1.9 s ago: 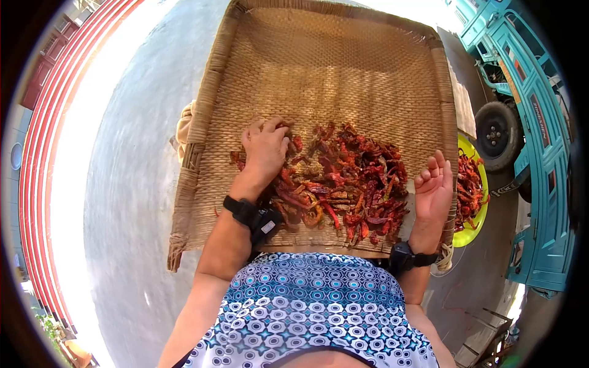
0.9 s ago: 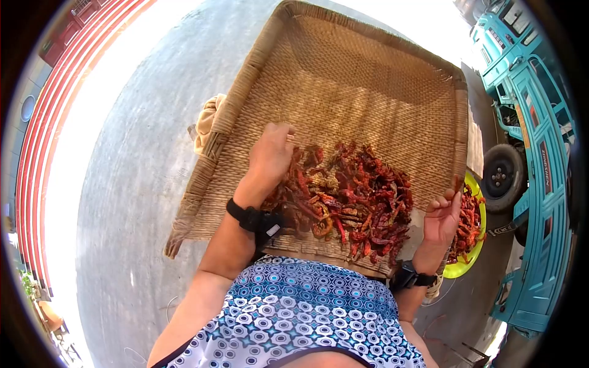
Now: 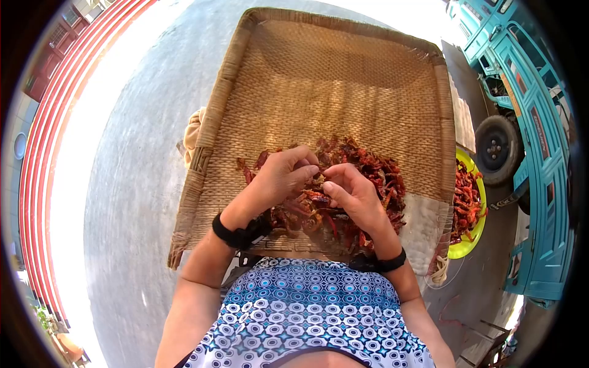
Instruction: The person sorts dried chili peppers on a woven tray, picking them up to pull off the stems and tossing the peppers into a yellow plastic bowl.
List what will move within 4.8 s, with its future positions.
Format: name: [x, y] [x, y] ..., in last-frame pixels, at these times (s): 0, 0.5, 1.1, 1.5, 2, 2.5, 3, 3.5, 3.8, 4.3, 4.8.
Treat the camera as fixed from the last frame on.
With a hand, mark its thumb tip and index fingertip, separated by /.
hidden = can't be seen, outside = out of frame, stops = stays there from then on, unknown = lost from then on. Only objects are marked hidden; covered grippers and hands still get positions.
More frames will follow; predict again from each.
long thin red dried chili: [318, 177] [328, 176] [334, 186] [418, 164] hidden hidden hidden hidden hidden hidden hidden
red dried chili: hidden hidden hidden hidden hidden [352, 157] [359, 167] hidden hidden hidden hidden
short wide red dried chili: hidden hidden hidden hidden hidden hidden hidden hidden [373, 177] [441, 176] hidden
left hand: [316, 170]/[313, 173] [322, 165]/[323, 163] [328, 171]/[330, 167] [339, 165]/[341, 157] [346, 155]/[349, 147] [347, 156]/[350, 151] [346, 166]/[354, 166] [354, 175]/[366, 170] [355, 184]/[369, 179] [347, 195]/[354, 188] [341, 209]/[350, 202]
right hand: [326, 184]/[326, 178] [370, 171]/[362, 177] [349, 184]/[344, 182] [427, 174]/[421, 170] [422, 175]/[414, 168] [383, 168]/[380, 163] [370, 173]/[364, 177] [451, 180]/[443, 172] [380, 175]/[381, 170] [454, 186]/[449, 183] [382, 188]/[391, 185]

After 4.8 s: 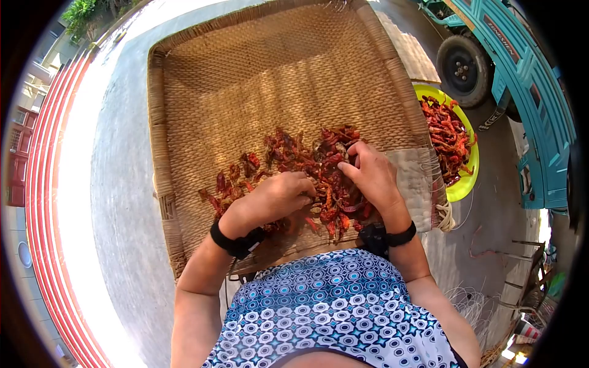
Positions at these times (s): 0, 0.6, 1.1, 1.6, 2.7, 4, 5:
left hand: [307, 201]/[314, 191] [315, 169]/[315, 172] [312, 171]/[309, 156] [309, 172]/[305, 157] [311, 167]/[316, 157] [301, 181]/[302, 173] [296, 178]/[299, 163]
right hand: [344, 162]/[353, 155] [325, 182]/[325, 179] [324, 175]/[327, 176] [434, 128]/[419, 124] [352, 141]/[352, 127] [346, 166]/[350, 175] [388, 133]/[375, 134]

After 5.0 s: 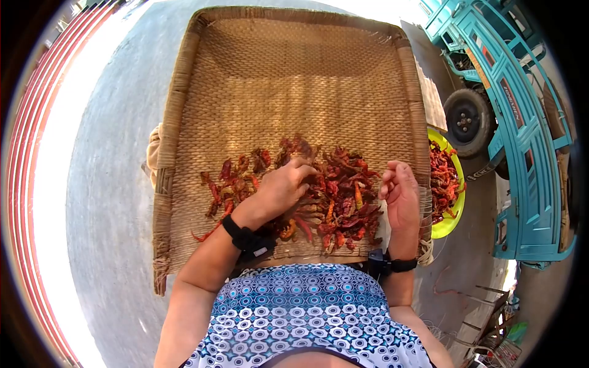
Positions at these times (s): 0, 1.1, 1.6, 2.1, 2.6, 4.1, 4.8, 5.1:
slender brown dried chili: hidden hidden hidden hidden hidden [318, 176] [393, 159] hidden
left hand: [307, 186]/[313, 172] [307, 179]/[310, 168] [308, 162]/[311, 166] [321, 170]/[321, 174] [304, 183]/[308, 175] [309, 186]/[311, 177] [296, 184]/[304, 174] [294, 190]/[294, 185]
right hand: [403, 166]/[391, 164] [321, 178]/[321, 172] [447, 162]/[439, 155] [325, 193]/[324, 198] [439, 168]/[431, 160] [441, 166]/[435, 159] [410, 165]/[403, 163] [437, 170]/[430, 162]

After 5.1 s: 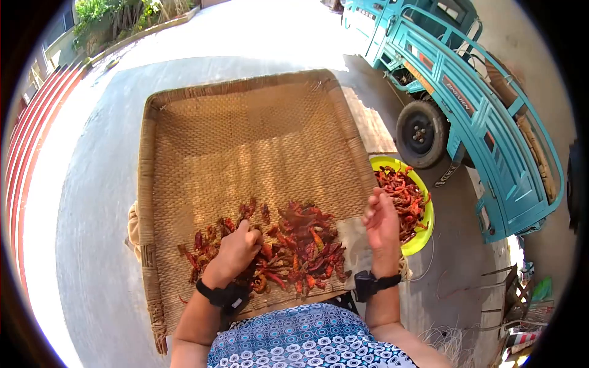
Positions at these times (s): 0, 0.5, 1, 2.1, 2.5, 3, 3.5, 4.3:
curved red dried chili: hidden hidden [272, 242] [332, 198] hidden hidden hidden hidden
left hand: [258, 248]/[257, 243] [263, 248]/[262, 245] [267, 245]/[265, 239] [271, 256]/[274, 243] [270, 246]/[266, 241] [274, 236]/[269, 237] [266, 226]/[263, 230] [263, 223]/[264, 223]
right hand: [384, 195]/[376, 191] [287, 239]/[284, 233] [279, 241]/[276, 234] [336, 198]/[332, 204] [392, 193]/[387, 187] [291, 236]/[293, 233] [281, 248]/[284, 250] [282, 239]/[283, 243]

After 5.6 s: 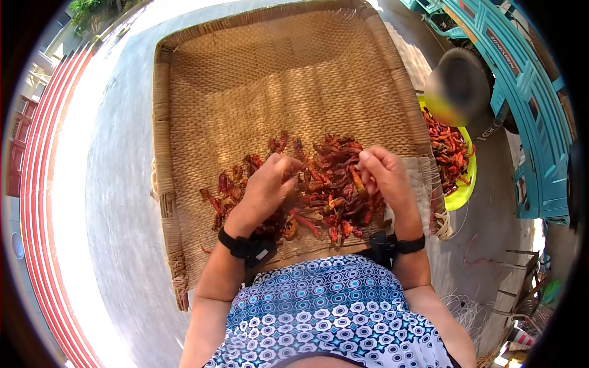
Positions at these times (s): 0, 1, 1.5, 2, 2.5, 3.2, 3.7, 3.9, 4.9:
orange-red dried chili: hidden hidden hidden hidden hidden [315, 177] [471, 127] hidden hidden
left hand: [297, 181]/[297, 164] [298, 163]/[297, 164] [281, 154]/[282, 151] [294, 160]/[292, 158] [301, 186]/[295, 179] [301, 181]/[299, 171] [286, 196]/[287, 185] [295, 190]/[293, 182] [306, 191]/[308, 182]
right hand: [363, 154]/[361, 169] [330, 157]/[326, 151] [334, 163]/[332, 158] [411, 127]/[399, 123] [357, 157]/[354, 164] [329, 174]/[332, 178] [454, 135]/[442, 128] [376, 157]/[368, 159] [339, 179]/[339, 174]

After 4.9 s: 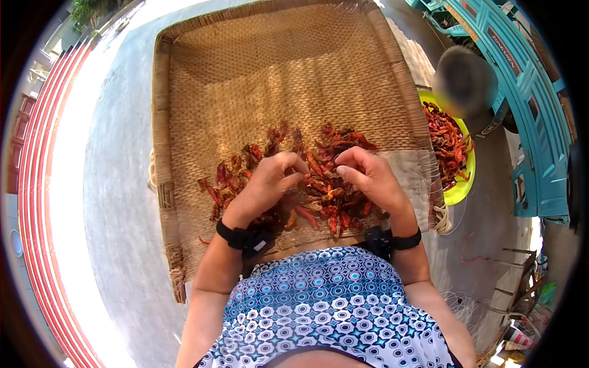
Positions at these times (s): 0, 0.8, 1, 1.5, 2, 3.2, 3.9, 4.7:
bright red dried chili: hidden [311, 171] [359, 131] hidden hidden hidden hidden hidden
orange-brown dried chili: hidden hidden hidden [312, 176] [429, 117] hidden hidden hidden
left hand: [305, 181]/[307, 172] [294, 165]/[292, 162] [298, 181]/[294, 174] [303, 179]/[305, 173] [305, 192]/[306, 182] [303, 188]/[307, 176] [310, 165]/[308, 168] [311, 180]/[313, 175]
right hand: [339, 169]/[339, 164] [321, 185]/[327, 176] [362, 147]/[362, 153] [325, 172]/[328, 182] [438, 125]/[417, 122] [367, 140]/[368, 122] [328, 170]/[327, 160] [361, 149]/[361, 134]

